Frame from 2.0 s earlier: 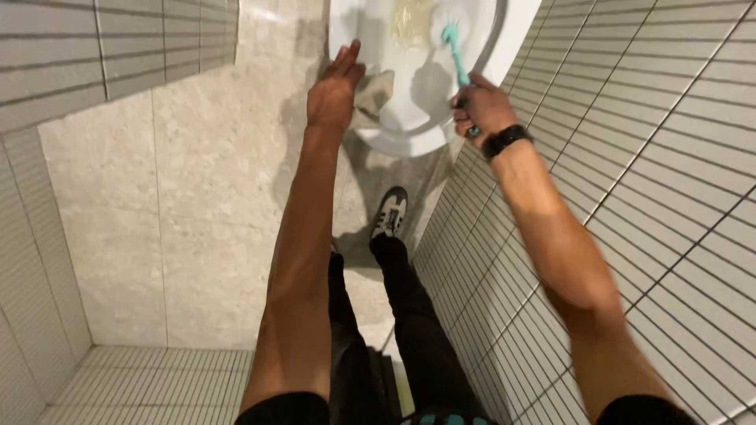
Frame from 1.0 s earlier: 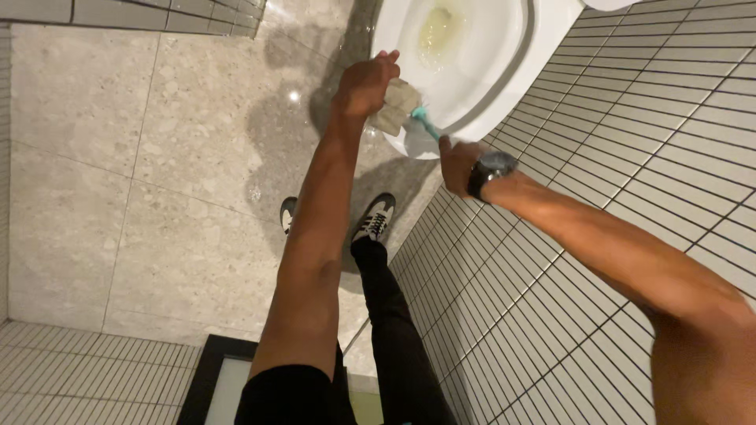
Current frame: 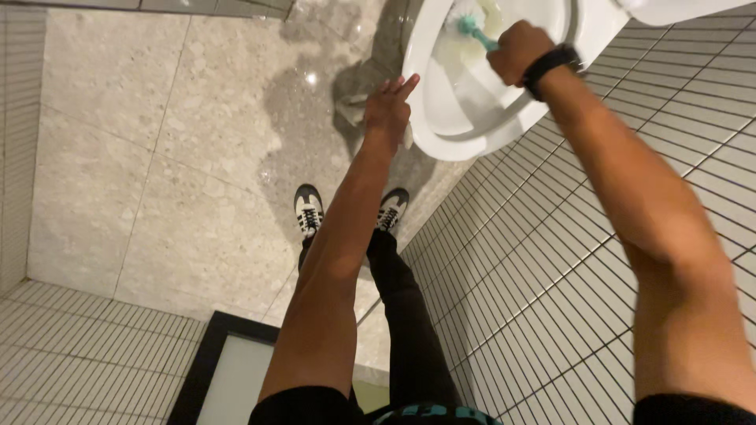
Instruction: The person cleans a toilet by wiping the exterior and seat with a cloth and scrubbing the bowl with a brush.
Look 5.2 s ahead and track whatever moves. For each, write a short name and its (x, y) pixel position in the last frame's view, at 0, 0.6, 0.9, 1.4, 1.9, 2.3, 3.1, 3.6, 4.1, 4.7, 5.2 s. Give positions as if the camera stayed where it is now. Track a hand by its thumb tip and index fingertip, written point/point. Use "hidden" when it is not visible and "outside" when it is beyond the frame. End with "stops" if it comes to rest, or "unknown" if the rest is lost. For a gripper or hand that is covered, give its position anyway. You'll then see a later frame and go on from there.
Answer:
teal toilet brush: (480, 35) (523, 44) (527, 83) (470, 136) (440, 94) (491, 22) (474, 125) (440, 109) (517, 30) (459, 71) (484, 71)
beige cleaning cloth: (354, 111) (356, 128) (356, 126) (364, 135) (359, 125) (356, 125) (356, 124) (356, 119) (351, 124) (359, 124) (360, 119)
left hand: (399, 111)/(412, 88) (394, 126)/(394, 130) (396, 131)/(396, 131) (405, 125)/(408, 118) (396, 124)/(398, 122) (396, 118)/(394, 119) (394, 125)/(393, 126) (397, 101)/(400, 82) (388, 122)/(388, 124) (399, 119)/(399, 120) (400, 110)/(399, 112)
right hand: (495, 54)/(507, 67) (554, 68)/(551, 54) (567, 90)/(567, 91) (512, 166)/(505, 156) (459, 111)/(464, 114) (508, 26)/(513, 40) (500, 154)/(499, 143) (456, 153)/(461, 137) (548, 52)/(540, 46) (462, 109)/(470, 93) (511, 102)/(502, 75)

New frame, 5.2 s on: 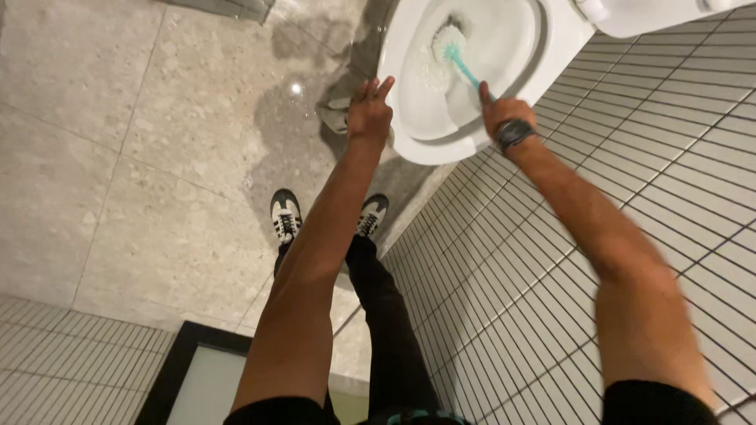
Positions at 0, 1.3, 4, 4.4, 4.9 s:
teal toilet brush: (465, 71) (475, 67) (479, 89) (434, 106) (431, 111)
beige cleaning cloth: (338, 113) (422, 89) (410, 88) (377, 93) (366, 120)
left hand: (380, 107)/(378, 108) (389, 93)/(399, 73) (391, 84)/(397, 61) (353, 106)/(373, 69) (376, 119)/(343, 79)
right hand: (491, 105)/(484, 76) (478, 79)/(484, 73) (495, 121)/(500, 99) (440, 134)/(445, 120) (434, 137)/(438, 128)

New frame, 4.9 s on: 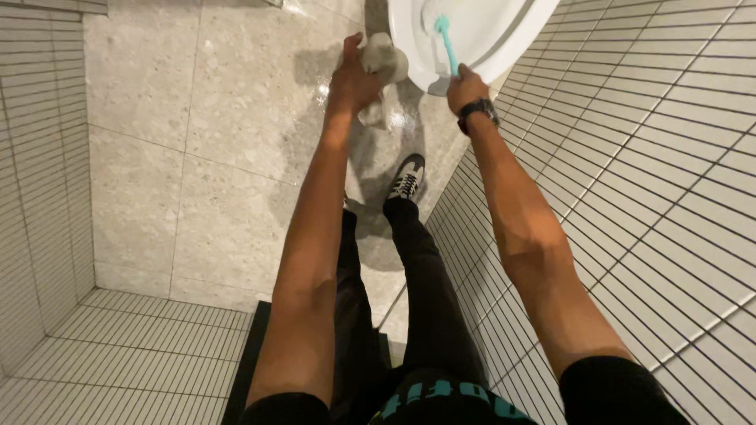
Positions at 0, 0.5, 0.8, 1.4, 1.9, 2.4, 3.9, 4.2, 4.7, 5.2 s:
teal toilet brush: (449, 50) (449, 52) (445, 54) (452, 67) (504, 44) (509, 5) (314, 96) (315, 55) outside outside
beige cleaning cloth: (382, 66) (368, 108) (372, 141) (355, 159) (431, 139) (487, 79) (340, 142) (348, 103) (426, 17) (425, 8)
white toilet seat: hidden hidden hidden hidden outside outside (483, 12) (514, 15) stops
left hand: (391, 63)/(354, 27) (374, 73)/(356, 77) (366, 126)/(359, 128) (363, 130)/(365, 129) (509, 83)/(507, 81) outside (314, 92)/(332, 104) (321, 46)/(343, 56) outside outside
right hand: (454, 77)/(458, 67) (454, 84)/(457, 77) (456, 87)/(459, 83) (458, 93)/(461, 85) (492, 110)/(505, 83) outside (428, 122)/(428, 111) outside outside outside

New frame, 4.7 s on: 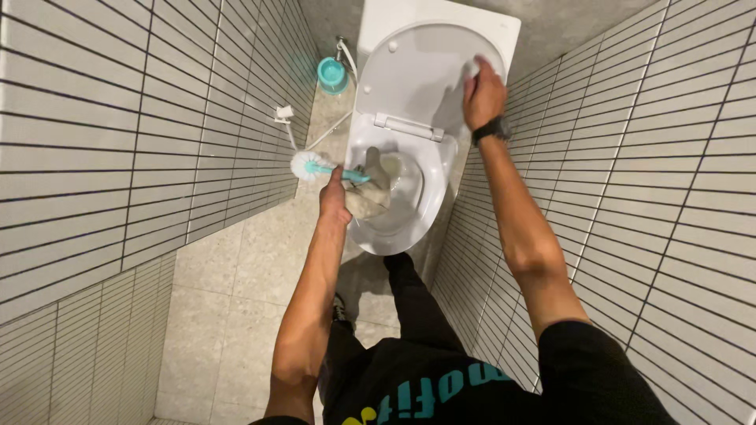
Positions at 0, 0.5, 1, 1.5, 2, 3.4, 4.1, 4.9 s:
teal toilet brush: (330, 171) (332, 171) (295, 197) (326, 138) (319, 83) (312, 148) (318, 149) (322, 99)
beige cleaning cloth: (367, 191) (365, 188) (332, 213) (386, 181) (449, 172) outside (381, 16) (381, 16)
white toilet lid: (425, 73) (419, 84) (411, 144) (399, 151) (399, 151) (399, 151) (392, 155) (400, 128)
left hand: (340, 164)/(352, 170) (334, 165)/(350, 168) (295, 195)/(312, 191) (329, 147)/(346, 150) (332, 100)/(331, 109) (338, 177)/(332, 178) (340, 178)/(338, 180) (352, 124)/(352, 124)
right hand: (462, 80)/(475, 54) (485, 67)/(487, 55) (444, 202)/(439, 180) (383, 185)/(390, 157) (452, 173)/(454, 151) (367, 18)/outside (434, 58)/(428, 17) (431, 56)/(431, 41)

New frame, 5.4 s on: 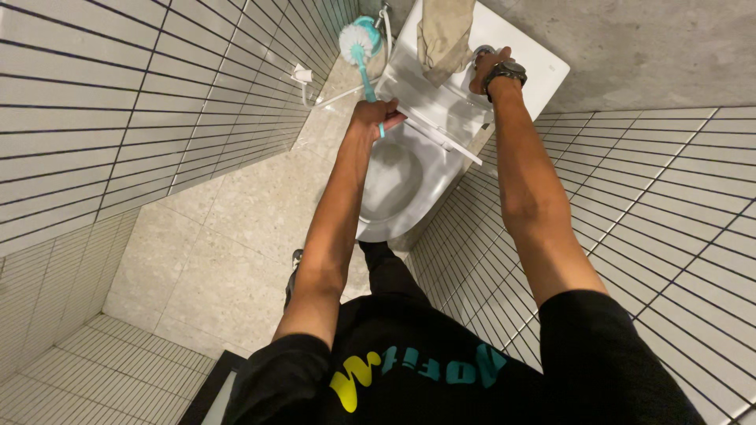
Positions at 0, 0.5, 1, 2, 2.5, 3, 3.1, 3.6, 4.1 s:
teal toilet brush: (365, 78) (366, 72) (363, 75) (332, 154) (334, 157) (332, 157) (331, 154) (334, 162) (337, 160)
beige cleaning cloth: (445, 35) (445, 35) (445, 35) (445, 8) (405, 66) (510, 138) (554, 149) (391, 77) (449, 113)
white toilet lid: (435, 135) (435, 132) (433, 134) (410, 172) (392, 163) (402, 161) (399, 160) (401, 167) (412, 163)
left hand: (395, 97)/(394, 106) (398, 96)/(397, 105) (394, 97)/(393, 106) (357, 182)/(353, 187) (355, 188)/(348, 189) (352, 193)/(344, 191) (351, 189)/(343, 188) (351, 197)/(344, 196) (349, 198)/(343, 196)
right hand: (478, 88)/(482, 68) (473, 89)/(484, 56) (472, 86)/(481, 55) (428, 46)/(430, 14) (404, 91)/(395, 73) (503, 145)/(505, 135) (515, 142)/(516, 132) (392, 98)/(377, 88) (466, 134)/(445, 126)

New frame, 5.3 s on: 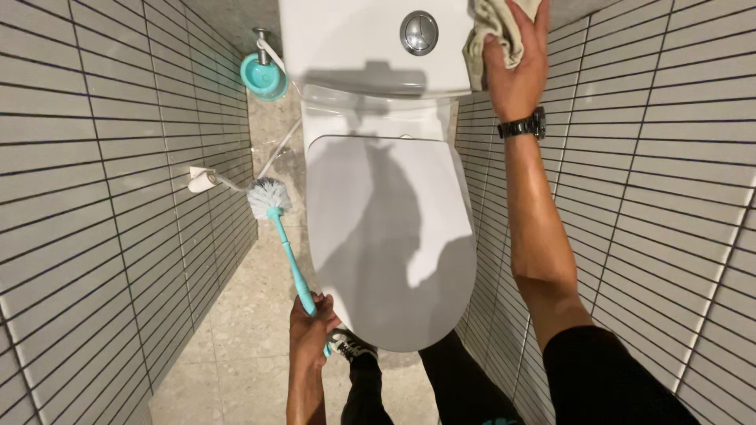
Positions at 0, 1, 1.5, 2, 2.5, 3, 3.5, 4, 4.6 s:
teal toilet brush: (292, 262) (293, 265) (286, 257) (238, 140) (242, 54) (256, 95) (248, 217) (253, 229) (239, 146)
beige cleaning cloth: (496, 32) (289, 33) (329, 70) (548, 156) (553, 38) (502, 159) (293, 143) (398, 159) (373, 221)
white toilet lid: (391, 240) (393, 242) (384, 235) (395, 168) (410, 102) (408, 81) (400, 77) stops
left hand: (329, 294)/(320, 293) (328, 298)/(320, 299) (324, 292)/(314, 293) (311, 185)/(295, 193) (319, 67)/(299, 87) (298, 112)/(299, 113) (284, 245)/(292, 244) (261, 260)/(270, 259) (259, 185)/(249, 185)
right hand: (490, 33)/outside (290, 41)/(294, 27) (375, 95)/(349, 77) (540, 178)/(553, 157) (546, 83)/(569, 44) (492, 157)/(493, 147) (297, 163)/(279, 144) (400, 181)/(398, 157) (388, 237)/(386, 216)

